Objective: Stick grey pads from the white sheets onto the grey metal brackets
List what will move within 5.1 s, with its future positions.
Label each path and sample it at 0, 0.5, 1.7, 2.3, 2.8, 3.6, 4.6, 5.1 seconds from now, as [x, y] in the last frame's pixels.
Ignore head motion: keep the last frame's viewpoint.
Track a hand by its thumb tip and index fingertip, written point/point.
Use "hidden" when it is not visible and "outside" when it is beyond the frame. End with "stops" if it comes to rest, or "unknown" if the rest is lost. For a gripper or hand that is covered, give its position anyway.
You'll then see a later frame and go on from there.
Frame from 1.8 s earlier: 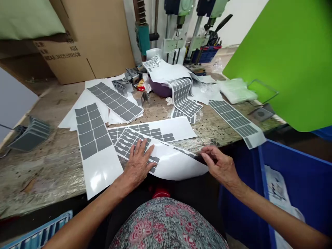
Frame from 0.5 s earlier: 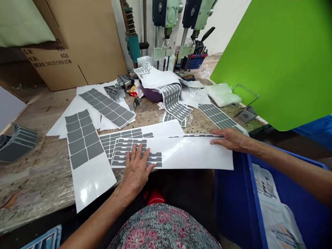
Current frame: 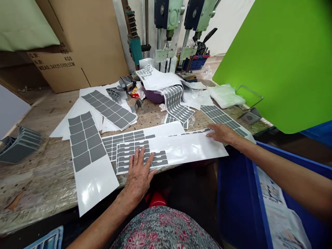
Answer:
white sheet of notched grey pads: [171, 150] [172, 151] [169, 141] stops
white sheet of small rectangular pads: [144, 135] [144, 137] [143, 127] stops
grey metal bracket: [139, 106] [139, 106] [139, 106] [139, 106] [139, 106] [139, 106] [137, 100] [156, 177]
notched grey pad: [159, 153] [159, 153] [159, 153] [159, 153] [159, 153] [151, 147] [176, 141] [181, 168]
left hand: [151, 168]/[153, 155] [147, 131]/[145, 127] [153, 151]/[157, 146] [153, 153]/[160, 148] [153, 152]/[160, 149] [150, 153]/[160, 148] [141, 89]/[140, 89] [155, 163]/[155, 164]
right hand: [207, 134]/[205, 130] [213, 135]/[211, 133] [164, 143]/[161, 142] [162, 143]/[161, 144] [162, 144]/[160, 144] [161, 143]/[161, 144] [175, 139]/[175, 141] [180, 160]/[183, 163]

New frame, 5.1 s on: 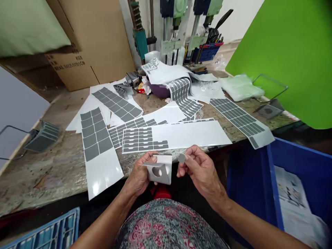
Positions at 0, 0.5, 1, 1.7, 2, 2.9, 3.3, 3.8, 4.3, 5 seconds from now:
grey metal bracket: [160, 169] [163, 183] stops
notched grey pad: [182, 158] [163, 171] [163, 172] [163, 173] [162, 173] [161, 173] [163, 173] [162, 172] stops
left hand: [159, 155]/[159, 157] [161, 176]/[160, 167] [160, 171]/[161, 168] [158, 170]/[160, 169] [157, 170]/[159, 170] [155, 169]/[158, 170] [160, 174]/[160, 170] [157, 170]/[159, 169] stops
right hand: [183, 153]/[186, 156] [171, 169]/[174, 174] [172, 171]/[175, 176] [171, 172]/[174, 177] [171, 173]/[174, 178] [172, 174]/[172, 177] [173, 172]/[174, 176] [171, 171]/[172, 175] stops

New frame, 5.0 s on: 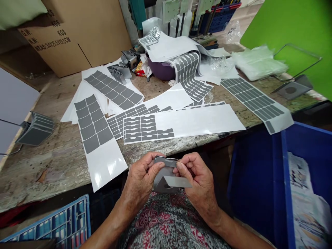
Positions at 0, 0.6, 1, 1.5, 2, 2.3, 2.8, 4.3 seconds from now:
grey metal bracket: [169, 175] [169, 175] [168, 175] [167, 175] [166, 174] [166, 174] [167, 176] [164, 181]
left hand: [162, 161]/[164, 160] [160, 160]/[164, 160] [160, 159]/[163, 159] [159, 158]/[163, 159] [157, 157]/[162, 157] [157, 157]/[161, 158] [162, 161]/[163, 162] [160, 162]/[160, 166]
right hand: [178, 162]/[180, 167] [177, 162]/[180, 167] [176, 161]/[178, 167] [175, 161]/[177, 167] [173, 162]/[175, 167] [173, 161]/[175, 167] [177, 164]/[178, 169] [173, 166]/[174, 167]

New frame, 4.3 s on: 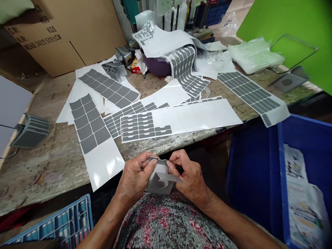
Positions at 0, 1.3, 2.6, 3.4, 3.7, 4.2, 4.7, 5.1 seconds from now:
grey metal bracket: [162, 178] [162, 179] [169, 218] [133, 142] [150, 116] stops
notched grey pad: [160, 163] [160, 166] [153, 202] hidden hidden hidden hidden hidden
left hand: [157, 159]/[158, 163] [161, 168]/[160, 165] [154, 189]/[169, 198] [124, 128]/[132, 133] [147, 110]/[149, 111] [150, 117]/[153, 116] stops
right hand: [171, 162]/[171, 164] [165, 168]/[169, 173] [156, 183]/[157, 191] [169, 102]/[165, 102] [167, 104]/[165, 105] stops

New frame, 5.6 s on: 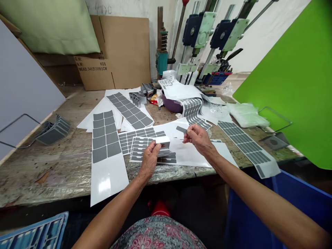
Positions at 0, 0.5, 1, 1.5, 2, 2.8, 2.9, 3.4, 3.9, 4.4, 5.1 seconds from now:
grey metal bracket: [163, 145] [174, 184] [173, 185] [172, 186] [172, 187] [170, 188] [170, 188] [168, 190] [165, 200] [142, 180] [133, 198]
small rectangular grey pad: [182, 129] [174, 171] [173, 172] [173, 173] [172, 175] [170, 176] [169, 176] [167, 178] [165, 189] hidden hidden
left hand: [161, 144]/[164, 144] [170, 175]/[171, 182] [170, 178]/[171, 185] [169, 179]/[172, 185] [168, 180]/[169, 187] [165, 181]/[164, 189] [165, 181]/[164, 190] [166, 183]/[166, 187] [166, 182]/[163, 196] [133, 162]/[141, 169] [131, 185]/[138, 202]
right hand: [185, 131]/[187, 133] [180, 168]/[184, 171] [180, 170]/[183, 173] [180, 171]/[183, 174] [179, 172]/[183, 175] [177, 172]/[179, 175] [177, 173]/[178, 176] [174, 173]/[177, 184] [172, 184]/[176, 200] [156, 187]/[154, 176] [136, 180]/[133, 187]

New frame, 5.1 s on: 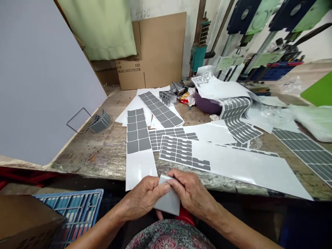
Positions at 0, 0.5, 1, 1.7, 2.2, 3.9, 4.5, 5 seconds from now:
grey metal bracket: [168, 195] [137, 123] [139, 126] [140, 126] [140, 126] hidden [199, 188] [197, 189]
large square grey pad: [145, 144] [145, 144] [145, 144] [145, 145] [144, 144] [153, 165] [206, 192] [202, 191]
left hand: [168, 182]/[173, 200] [138, 121]/[140, 121] [140, 126]/[141, 126] stops
right hand: [171, 178]/[167, 184] [150, 140]/[148, 140] [149, 139]/[148, 138] [150, 140]/[150, 138] [149, 140]/[148, 141] [165, 149]/[171, 151] [208, 176]/[212, 175] [202, 177]/[208, 177]

